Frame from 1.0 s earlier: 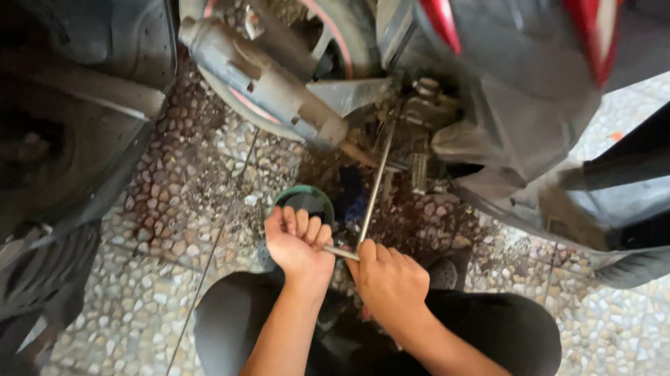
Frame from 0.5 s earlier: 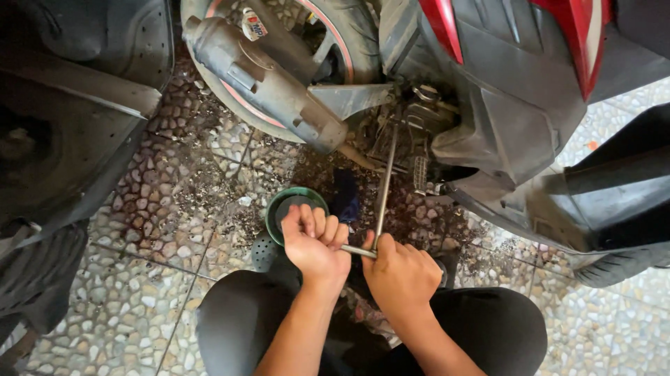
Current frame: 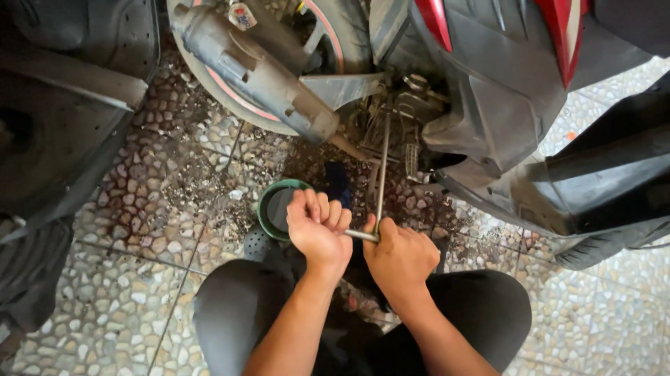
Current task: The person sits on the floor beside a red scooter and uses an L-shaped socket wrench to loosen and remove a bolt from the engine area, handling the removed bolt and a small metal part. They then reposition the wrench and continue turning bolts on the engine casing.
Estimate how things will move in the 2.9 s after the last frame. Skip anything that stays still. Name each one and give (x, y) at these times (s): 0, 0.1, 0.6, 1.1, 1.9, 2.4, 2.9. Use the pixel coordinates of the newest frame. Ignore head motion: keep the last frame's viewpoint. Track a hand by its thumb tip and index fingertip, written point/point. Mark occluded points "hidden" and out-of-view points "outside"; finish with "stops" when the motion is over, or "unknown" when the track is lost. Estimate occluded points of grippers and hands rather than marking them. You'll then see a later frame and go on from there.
metal T-handle socket wrench: (382, 178) (383, 177) (383, 182) (383, 196) (378, 153) (374, 164) (354, 214)
left hand: (298, 189)/(311, 216) (299, 190)/(312, 217) (327, 195)/(326, 219) (354, 219)/(344, 230) (355, 225)/(366, 229) (368, 232)/(368, 221) (368, 257)/(368, 242)
right hand: (371, 215)/(385, 239) (371, 215)/(385, 239) (369, 225)/(388, 245) (463, 242)/(444, 233) (364, 169)/(367, 200) (311, 202)/(339, 213) (312, 269)/(326, 275)

